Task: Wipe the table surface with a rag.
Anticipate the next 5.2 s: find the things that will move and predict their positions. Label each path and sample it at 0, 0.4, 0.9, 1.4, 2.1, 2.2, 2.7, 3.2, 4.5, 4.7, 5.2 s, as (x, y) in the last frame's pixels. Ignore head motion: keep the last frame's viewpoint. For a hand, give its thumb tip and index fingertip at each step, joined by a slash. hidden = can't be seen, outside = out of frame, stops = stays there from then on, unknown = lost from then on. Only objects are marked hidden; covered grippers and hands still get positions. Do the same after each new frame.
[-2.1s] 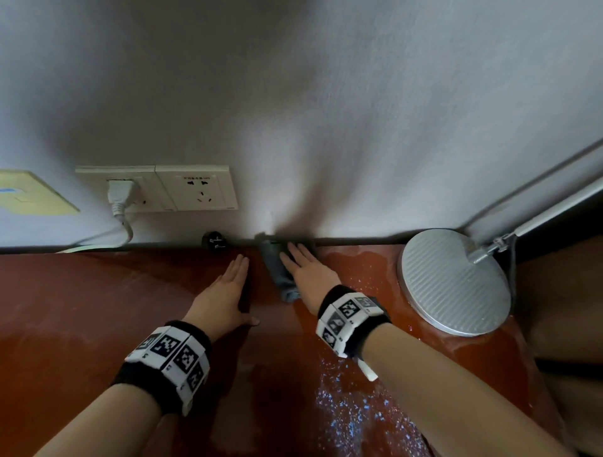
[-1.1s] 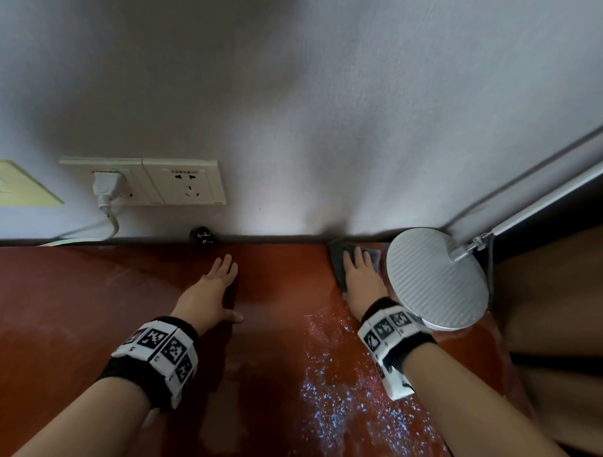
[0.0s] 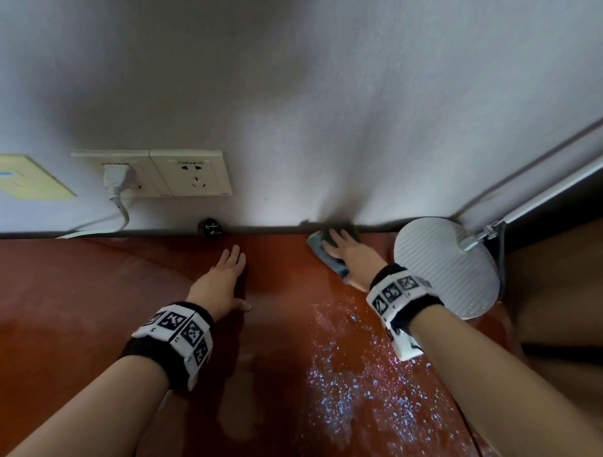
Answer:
dark grey-green rag: (329, 251) (333, 251) (302, 278) (317, 301) (305, 292) (301, 290) (279, 268) (294, 278) (335, 326) (361, 296) (369, 287)
left hand: (250, 305)/(243, 248) (250, 304)/(243, 247) (251, 305)/(244, 248) (253, 314)/(248, 253) (261, 348)/(252, 280) (259, 356)/(240, 286) (249, 368)/(234, 294) (249, 391)/(248, 315) (256, 437)/(254, 340) stops
right hand: (342, 275)/(319, 235) (341, 271)/(324, 236) (331, 291)/(290, 272) (328, 308)/(300, 288) (328, 305)/(292, 289) (320, 299)/(284, 287) (299, 280)/(266, 266) (316, 287)/(278, 272) (377, 327)/(322, 321) (388, 314)/(350, 283) (391, 309)/(362, 270)

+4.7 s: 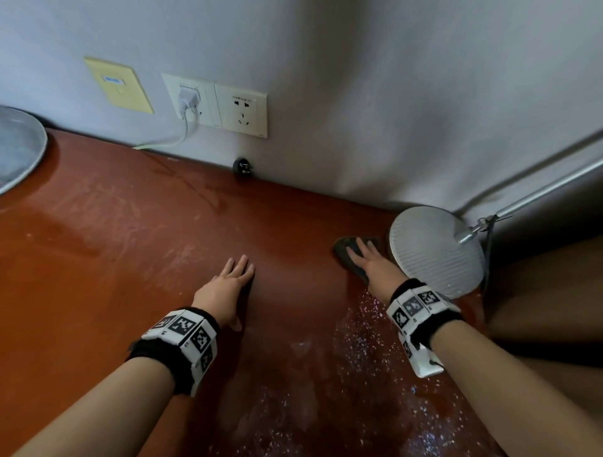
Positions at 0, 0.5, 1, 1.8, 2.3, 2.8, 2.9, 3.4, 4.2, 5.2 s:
dark grey-green rag: (352, 254) (362, 249) (370, 293) (332, 296) (273, 310) (233, 371) (221, 419) (227, 403) (278, 431) outside
left hand: (234, 329)/(253, 258) (234, 328)/(252, 260) (233, 325)/(253, 265) (238, 362)/(250, 306) (207, 375)/(231, 332) (180, 375)/(231, 333) (176, 382)/(227, 340) (138, 433)/(207, 387) (136, 440)/(205, 390) (122, 453)/(195, 401)
right hand: (371, 276)/(346, 242) (375, 272)/(360, 235) (390, 318)/(362, 275) (361, 317)/(321, 283) (304, 328)/(260, 303) (263, 386)/(221, 372) (251, 429)/(209, 421) (269, 413)/(214, 397) outside/(273, 412) outside

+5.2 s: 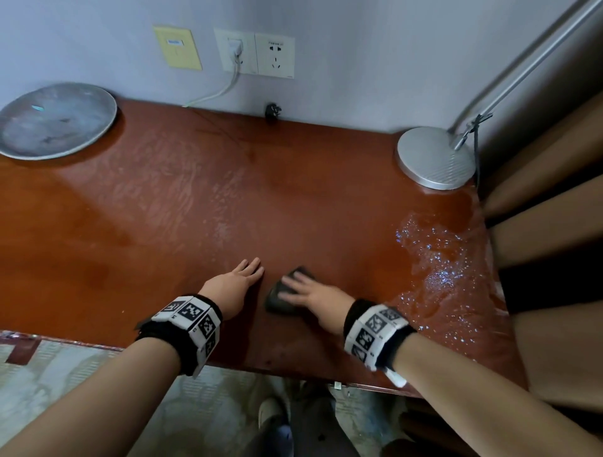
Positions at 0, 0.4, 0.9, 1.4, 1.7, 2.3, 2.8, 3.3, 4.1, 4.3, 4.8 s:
dark grey-green rag: (287, 293) (280, 322) (327, 306) (342, 333) (379, 330) (433, 354) (493, 375) (486, 368) (492, 329) (397, 335) (376, 319)
left hand: (227, 287)/(269, 261) (243, 320)/(264, 265) (241, 323)/(264, 264) (239, 323)/(265, 261) (264, 308)/(276, 258) (322, 312)/(347, 268) (321, 308)/(348, 268) (322, 308)/(348, 268) (321, 306)/(350, 266) (322, 304)/(351, 265) (325, 302)/(353, 265)
right hand: (316, 301)/(277, 290) (301, 328)/(269, 315) (344, 324)/(313, 299) (361, 358)/(334, 322) (391, 378)/(363, 335) (442, 404)/(420, 343) (508, 412)/(500, 349) (490, 398)/(476, 338) (503, 358)/(487, 306) (416, 359)/(386, 317) (393, 340)/(363, 311)

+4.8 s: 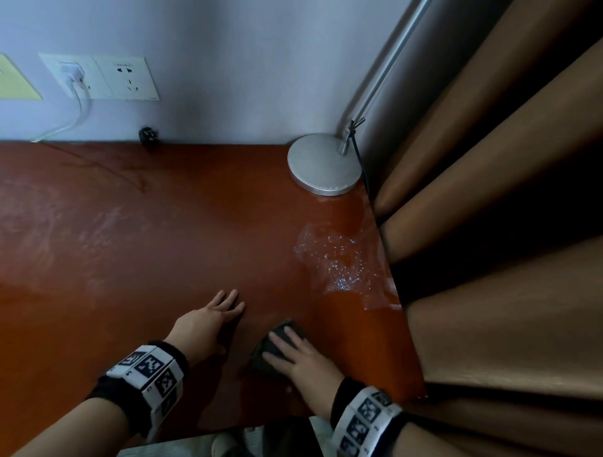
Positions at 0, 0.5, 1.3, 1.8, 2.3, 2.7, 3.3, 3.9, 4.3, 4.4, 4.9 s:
dark grey-green rag: (276, 349) (293, 307) (290, 260) (302, 235) (351, 201) (347, 236) (355, 236) (364, 290) (363, 286) (362, 307) (345, 271)
left hand: (223, 342)/(251, 294) (228, 316)/(249, 289) (266, 266)/(267, 223) (263, 271)/(265, 222) (265, 269)/(266, 222) (263, 270)/(266, 223) (261, 270)/(264, 228) (257, 297)/(269, 265) (245, 301)/(262, 275) (246, 299)/(261, 275) (254, 254)/(262, 253)
right hand: (295, 367)/(263, 343) (318, 319)/(285, 295) (305, 270)/(277, 259) (325, 245)/(293, 229) (365, 214)/(348, 191) (369, 248)/(339, 227) (374, 253)/(348, 226) (385, 309)/(355, 277) (382, 304)/(352, 270) (382, 325)/(350, 290) (367, 301)/(337, 265)

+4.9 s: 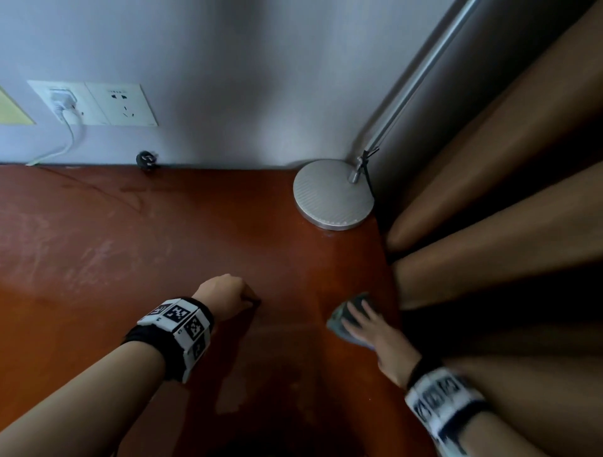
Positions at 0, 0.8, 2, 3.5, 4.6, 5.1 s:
dark grey-green rag: (351, 320) (356, 241) (362, 235) (309, 245) (243, 339) (232, 374)
left hand: (251, 300)/(260, 297) (247, 292)/(260, 256) (250, 284)/(263, 250) (240, 294)/(255, 259) (228, 346)/(220, 321) (217, 355)/(222, 333)
right hand: (375, 358)/(343, 312) (345, 257)/(342, 229) (374, 249)/(357, 223) (319, 271)/(303, 237) (260, 348)/(291, 341) (253, 378)/(260, 381)

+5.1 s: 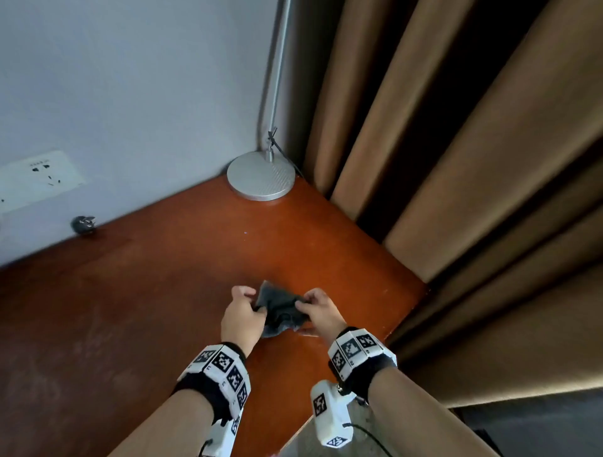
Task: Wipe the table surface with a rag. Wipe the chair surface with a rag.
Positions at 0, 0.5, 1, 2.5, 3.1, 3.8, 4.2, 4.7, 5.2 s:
dark grey-green rag: (278, 309) (352, 360) outside outside outside outside outside outside outside
left hand: (259, 305)/(253, 290) (336, 335)/(340, 333) outside outside outside outside outside outside outside
right hand: (294, 302)/(299, 300) (356, 373)/(374, 321) outside outside outside outside outside outside outside

